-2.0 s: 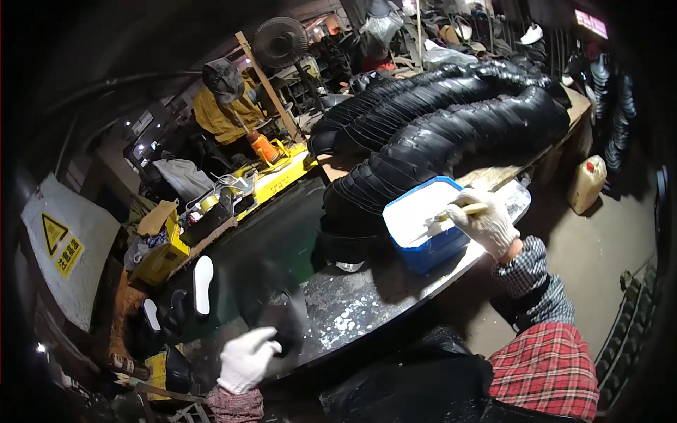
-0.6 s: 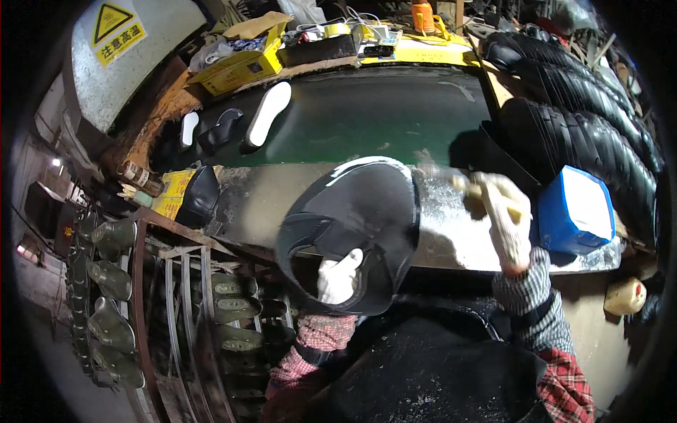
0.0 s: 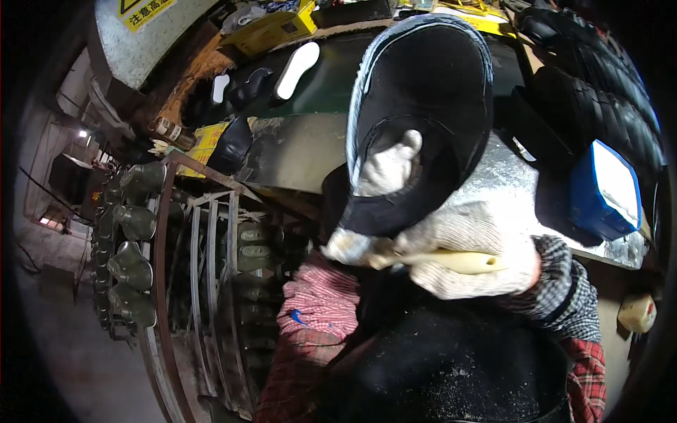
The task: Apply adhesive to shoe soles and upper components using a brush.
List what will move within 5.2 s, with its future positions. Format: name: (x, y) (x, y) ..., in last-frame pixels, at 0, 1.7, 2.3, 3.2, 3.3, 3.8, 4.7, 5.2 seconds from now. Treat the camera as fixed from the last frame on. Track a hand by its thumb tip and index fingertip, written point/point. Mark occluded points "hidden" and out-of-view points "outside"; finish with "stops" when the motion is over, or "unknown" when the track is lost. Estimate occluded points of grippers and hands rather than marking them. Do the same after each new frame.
wooden-handled glue brush: (407, 258) (503, 217) (440, 231) (639, 181) (637, 191) (615, 205) (445, 252) (442, 262)
black shoe upper: (418, 122) (339, 81) (291, 74) stops
green shoe last with white insole: hidden hidden hidden (392, 190) (412, 187) (390, 218) (394, 207) (385, 213)
left hand: (385, 152)/(399, 144) (358, 99)/(345, 104) (201, 401)/(195, 405) (329, 230)/(384, 186) (342, 224)/(402, 184) (335, 239)/(386, 251) (351, 234)/(401, 224) (351, 228)/(403, 224)
right hand: (428, 279)/(412, 249) (518, 239)/(514, 221) (475, 236)/(463, 220) (646, 192)/(642, 186) (647, 193)/(643, 191) (634, 212)/(626, 205) (436, 253)/(439, 246) (470, 272)/(459, 256)

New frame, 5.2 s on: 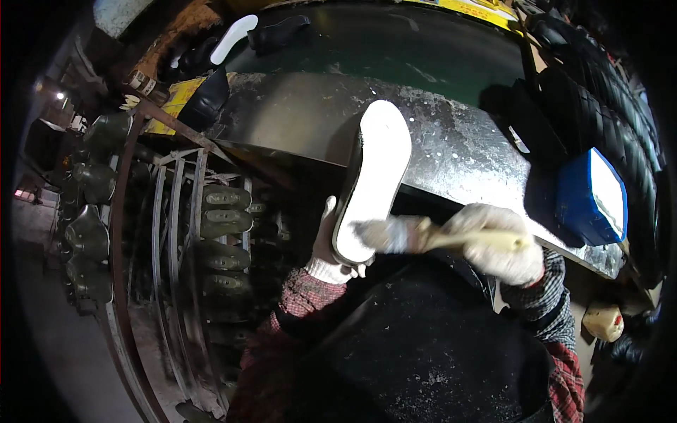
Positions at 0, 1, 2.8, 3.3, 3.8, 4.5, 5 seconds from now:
wooden-handled glue brush: (434, 238) (402, 170) (605, 250) (458, 113) (504, 108) (520, 175) (534, 152)
green shoe last with white insole: (372, 180) (336, 178) (261, 33) stops
black shoe upper: (531, 118) (531, 118) (377, 120) (382, 162) (393, 146) (423, 109) (411, 114)
left hand: (330, 194)/(386, 196) (297, 182)/(331, 180) (355, 110)/(358, 95) (383, 183)/(383, 162) (386, 185)/(389, 168) (388, 133)/(388, 114) (416, 146)/(423, 154)
right hand: (464, 252)/(452, 234) (415, 195)/(398, 175) (613, 274)/(614, 266) (474, 145)/(478, 114) (523, 116)/(512, 112) (539, 187)/(529, 177) (544, 158)/(535, 148)

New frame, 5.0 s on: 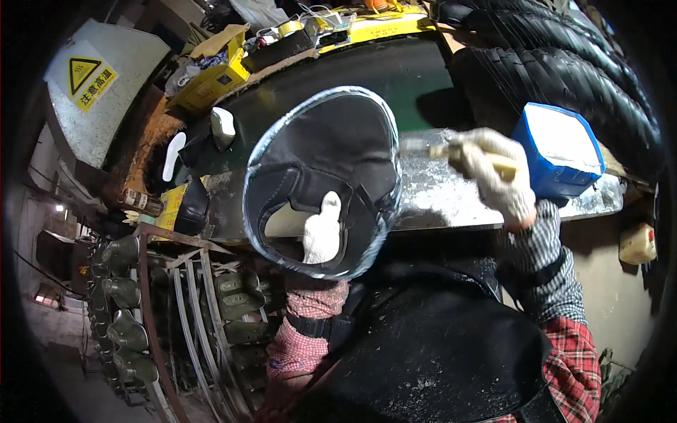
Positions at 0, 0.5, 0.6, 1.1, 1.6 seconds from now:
wooden-handled glue brush: (455, 153) (438, 177) (451, 152) (444, 183) (406, 205)
black shoe upper: (323, 182) (326, 193) (327, 191) (296, 135) (229, 135)
left hand: (350, 199)/(366, 200) (334, 217)/(354, 219) (334, 214)/(350, 215) (317, 153)/(316, 156) (200, 330)/(197, 328)
right hand: (466, 154)/(457, 148) (459, 192)/(453, 178) (464, 177)/(461, 159) (464, 199)/(459, 179) (436, 212)/(427, 193)

